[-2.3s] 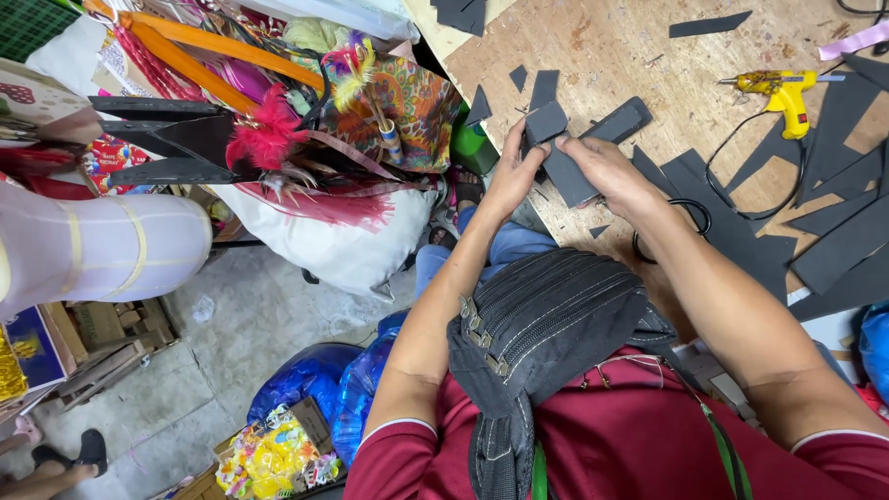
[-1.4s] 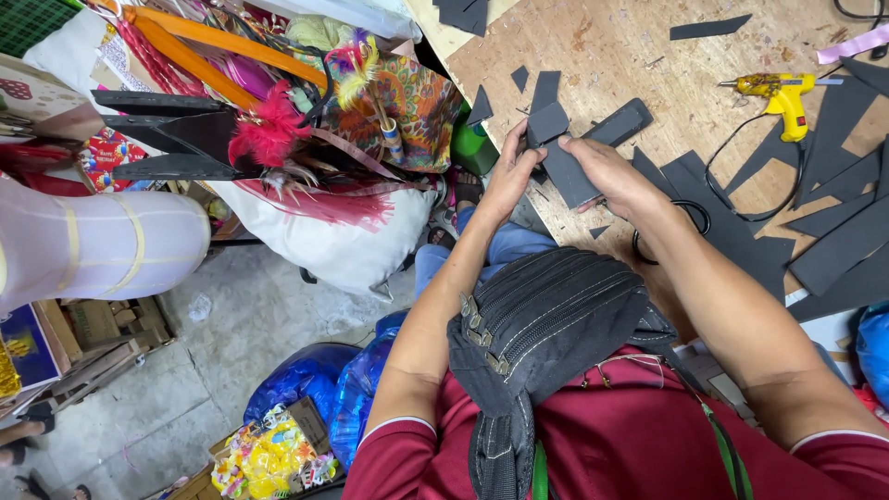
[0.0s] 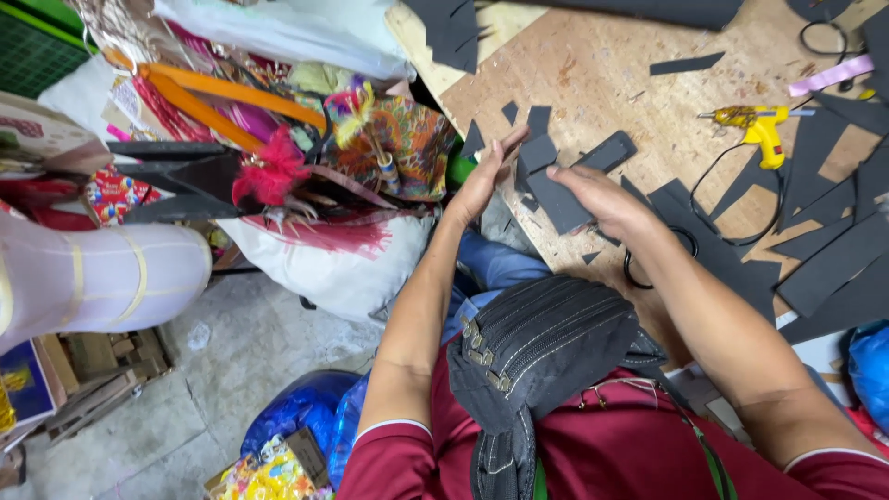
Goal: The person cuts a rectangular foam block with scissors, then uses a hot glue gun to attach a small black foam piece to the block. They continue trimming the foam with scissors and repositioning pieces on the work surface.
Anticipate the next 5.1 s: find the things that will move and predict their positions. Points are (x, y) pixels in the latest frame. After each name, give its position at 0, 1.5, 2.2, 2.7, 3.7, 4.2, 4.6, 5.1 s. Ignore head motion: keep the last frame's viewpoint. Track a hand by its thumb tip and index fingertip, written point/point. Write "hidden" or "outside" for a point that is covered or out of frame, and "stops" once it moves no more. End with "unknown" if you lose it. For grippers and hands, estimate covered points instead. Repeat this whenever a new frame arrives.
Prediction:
black foam-covered block: (550, 183) (539, 189) (559, 207) (557, 214) (531, 189) (552, 217) (562, 219) (564, 221)
black-handled scissors: (642, 250) (642, 250) (642, 250) (642, 250) (649, 226) (630, 213) (634, 211) (638, 216)
left hand: (502, 142)/(531, 126) (525, 163)/(569, 190) (532, 165)/(556, 198) (530, 173)/(553, 204) (505, 155)/(517, 175) (542, 161)/(557, 192) (544, 170)/(555, 193) (545, 171)/(555, 196)
right hand: (559, 165)/(561, 184) (576, 181)/(556, 146) (605, 187)/(585, 142) (589, 195)/(572, 164) (653, 262)/(661, 218) (636, 223)/(634, 174) (636, 229)/(638, 183) (645, 230)/(643, 190)

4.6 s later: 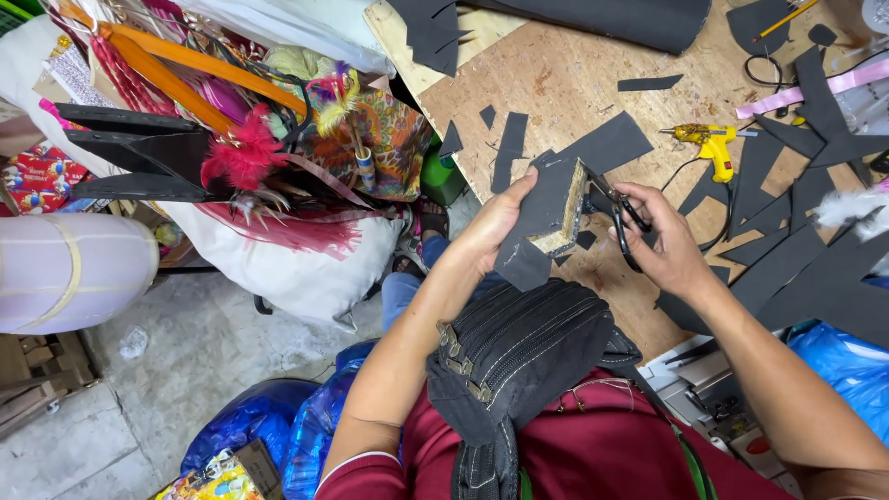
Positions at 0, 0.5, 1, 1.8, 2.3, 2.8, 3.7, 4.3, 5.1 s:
black foam-covered block: (545, 218) (546, 221) (551, 226) (563, 213) (553, 182) (539, 217) (495, 164) (520, 179) (527, 194)
black-handled scissors: (617, 211) (620, 216) (626, 218) (643, 206) (597, 180) (578, 195) (577, 182) (578, 166) (575, 180)
left hand: (530, 169)/(538, 193) (530, 170)/(537, 197) (535, 174)/(541, 195) (552, 175)/(554, 188) (537, 157)/(508, 117) (517, 275)/(533, 154) (449, 127)/(486, 149) (478, 153)/(500, 163) (495, 162)/(524, 186)
right hand: (616, 229)/(618, 186) (623, 231)/(622, 192) (632, 233)/(630, 202) (637, 213)/(637, 188) (588, 198)/(600, 162) (585, 213)/(572, 189) (542, 216)/(590, 154) (519, 210)/(592, 133) (531, 215)/(587, 147)

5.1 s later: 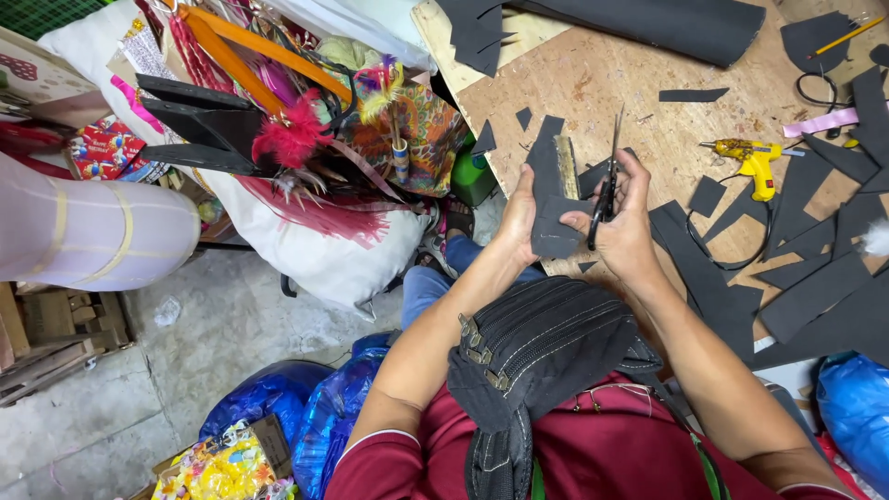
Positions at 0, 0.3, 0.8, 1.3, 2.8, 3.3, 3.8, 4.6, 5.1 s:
black foam-covered block: (558, 194) (552, 196) (527, 167) (469, 123) (502, 192) (496, 194) (494, 197) (472, 181) (494, 157)
black-handled scissors: (608, 183) (609, 190) (619, 190) (607, 228) (589, 228) (588, 227) (589, 225) (602, 226) (633, 213)
left hand: (528, 161)/(556, 187) (531, 158)/(554, 187) (499, 147)/(542, 146) (444, 105)/(485, 72) (443, 156)/(508, 162) (442, 156)/(503, 165) (453, 159)/(515, 167) (444, 136)/(490, 138) (472, 130)/(501, 133)
right hand: (560, 215)/(623, 152) (564, 216)/(619, 162) (599, 204)/(621, 173) (604, 259)/(630, 218) (587, 263)/(603, 230) (585, 257)/(600, 231) (595, 256)/(604, 237) (593, 253)/(607, 226) (605, 241)/(636, 207)

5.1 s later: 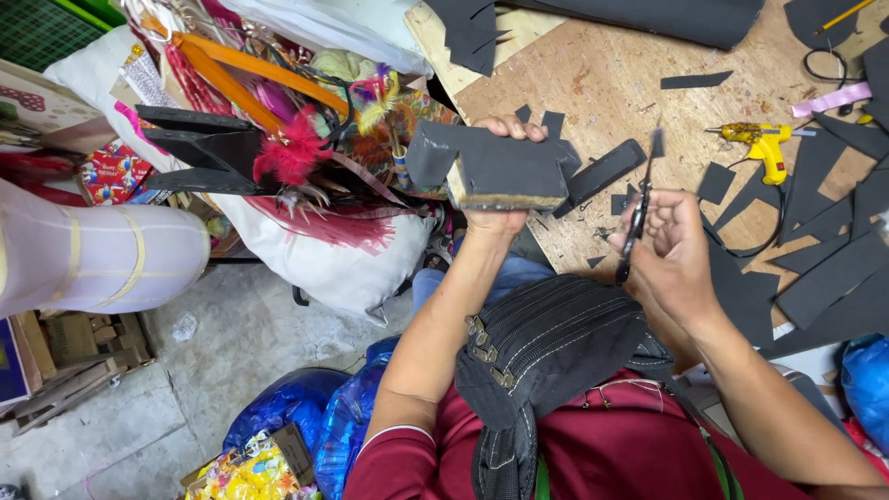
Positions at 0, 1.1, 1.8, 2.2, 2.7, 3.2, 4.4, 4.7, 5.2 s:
black foam-covered block: (493, 167) (541, 162) (546, 187) (538, 178) (540, 151) stops
black-handled scissors: (640, 208) (641, 196) (626, 205) (621, 203) (621, 197) (613, 204) (620, 246) (623, 245) (621, 234)
left hand: (471, 134)/(501, 135) (494, 126)/(530, 134) (535, 160)/(526, 160) (544, 197)/(519, 161) (586, 177)/(578, 171) (528, 166)/(532, 163) (481, 194)/(484, 221) (482, 205)/(487, 199) (507, 194)/(516, 215)
right hand: (613, 238)/(643, 201) (626, 223)/(626, 199) (621, 238)/(645, 201) (618, 240)/(641, 203) (621, 229)/(643, 196) (613, 240)/(635, 205) (622, 278)/(639, 250) (623, 265)/(635, 246) (615, 245)/(616, 239)

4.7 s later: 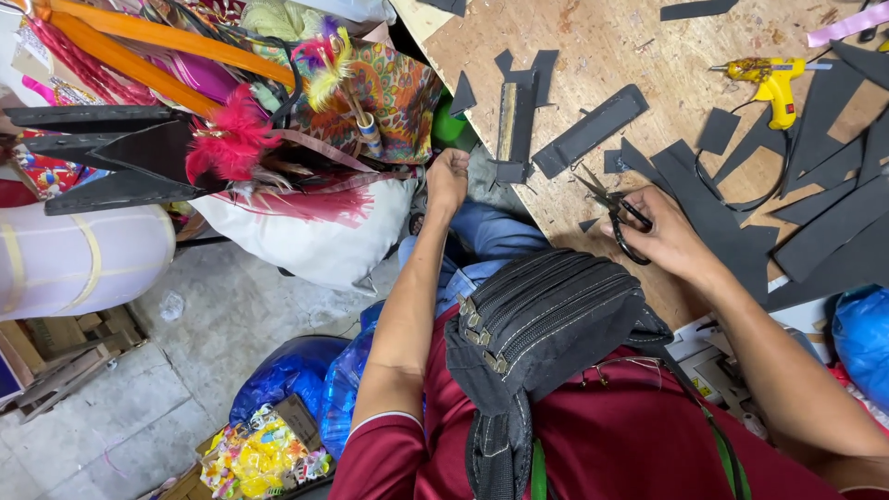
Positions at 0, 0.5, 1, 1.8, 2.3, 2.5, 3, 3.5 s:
black foam-covered block: (515, 125) (515, 125) (534, 123) hidden hidden hidden (541, 160) (575, 220)
black-handled scissors: (613, 207) (611, 197) (604, 200) (650, 176) (732, 171) (719, 164) (669, 137) (648, 266)
left hand: (461, 166)/(466, 159) (487, 155)/(498, 176) (528, 124)/(515, 146) (548, 109)/(536, 99) (545, 127)/(503, 63) (540, 139)/(505, 90) (512, 133)/(505, 101) (556, 88)/outside
right hand: (614, 229)/(626, 207) (604, 211)/(606, 202) (598, 209)/(594, 200) (652, 202)/(691, 157) (706, 205)/(760, 154) (707, 199)/(705, 163) (655, 164)/(642, 139) (666, 293)/(631, 277)

